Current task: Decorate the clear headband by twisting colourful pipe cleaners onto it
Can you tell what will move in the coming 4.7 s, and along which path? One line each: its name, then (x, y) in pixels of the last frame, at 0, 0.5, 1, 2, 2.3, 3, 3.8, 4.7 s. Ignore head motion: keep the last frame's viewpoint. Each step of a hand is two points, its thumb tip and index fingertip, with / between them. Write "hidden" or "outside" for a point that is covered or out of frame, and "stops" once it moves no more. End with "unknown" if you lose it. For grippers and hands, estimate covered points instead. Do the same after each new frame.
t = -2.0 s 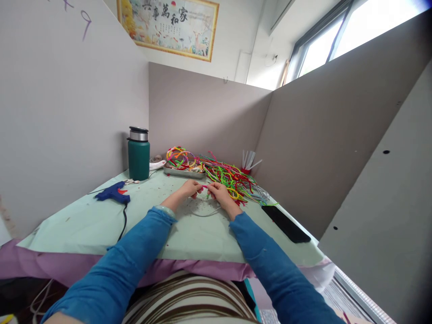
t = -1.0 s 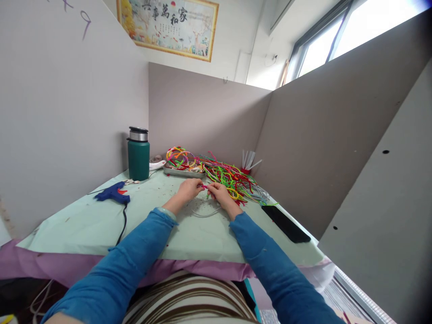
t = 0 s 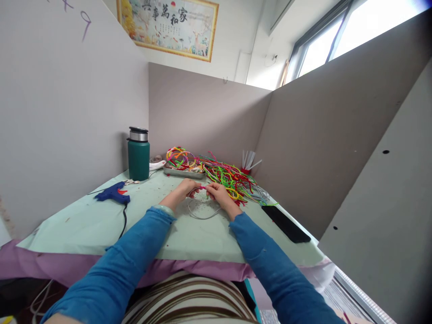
clear headband wrapped with pink and purple pipe cleaners: (203, 188) (205, 187) (205, 187) (204, 188) (203, 188) (204, 187) (205, 193) (199, 200)
red pipe cleaner: hidden hidden hidden hidden hidden hidden (228, 191) (203, 177)
left hand: (204, 184)/(200, 189) (202, 183)/(206, 182) (202, 186)/(203, 187) (206, 186)/(200, 190) (204, 186)/(199, 191) (203, 183)/(202, 188) (207, 190)/(203, 196) (206, 187)/(207, 187)
right hand: (206, 187)/(207, 191) (207, 184)/(210, 189) (208, 185)/(209, 190) (207, 186)/(207, 191) (206, 186)/(208, 191) (228, 175)/(226, 179) (232, 184)/(235, 188) (204, 189)/(204, 193)

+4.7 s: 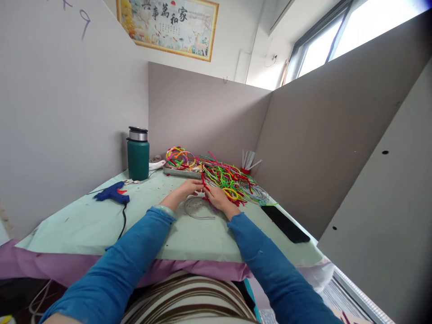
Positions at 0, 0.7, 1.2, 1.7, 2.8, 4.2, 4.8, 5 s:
red pipe cleaner: (203, 177) (199, 166) (195, 165) (196, 167) (192, 179) (208, 179) (203, 178) (203, 178)
left hand: (206, 187)/(207, 187) (205, 180)/(204, 180) (204, 178)/(201, 179) (204, 179)/(202, 181) (180, 169)/(179, 168) (199, 197)/(201, 198) (208, 194)/(204, 196) (209, 194)/(204, 195)

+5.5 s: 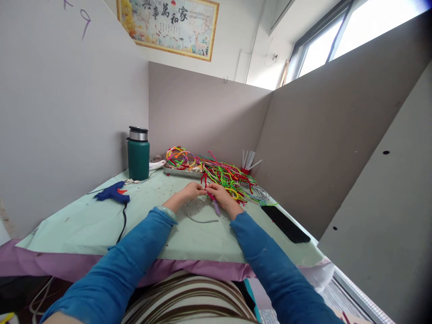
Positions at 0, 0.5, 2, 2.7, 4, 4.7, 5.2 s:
red pipe cleaner: (205, 179) (209, 184) (211, 187) (204, 187) (202, 192) (207, 193) (207, 192)
left hand: (211, 194)/(203, 195) (209, 193)/(203, 197) (207, 187)/(211, 185) (203, 190)/(202, 192) (201, 193)/(202, 194) (206, 189)/(201, 195) (208, 187)/(201, 194)

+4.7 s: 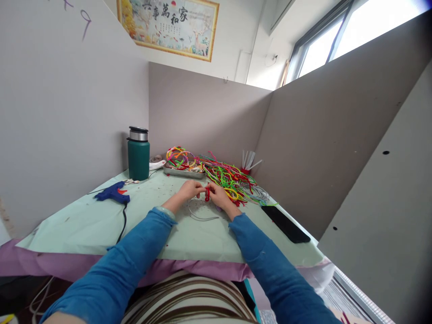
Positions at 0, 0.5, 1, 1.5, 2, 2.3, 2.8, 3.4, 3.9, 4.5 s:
left hand: (206, 189)/(201, 195) (208, 187)/(201, 194) (207, 191)/(201, 195) (211, 193)/(206, 195) (209, 191)/(210, 189) (210, 191)/(209, 193) (206, 192)/(201, 196) (207, 194)/(201, 195) stops
right hand: (208, 191)/(205, 192) (206, 191)/(205, 193) (206, 187)/(206, 193) (209, 185)/(211, 193) (206, 185)/(208, 195) (208, 182)/(207, 194) (204, 188)/(206, 195) (203, 191)/(204, 193) stops

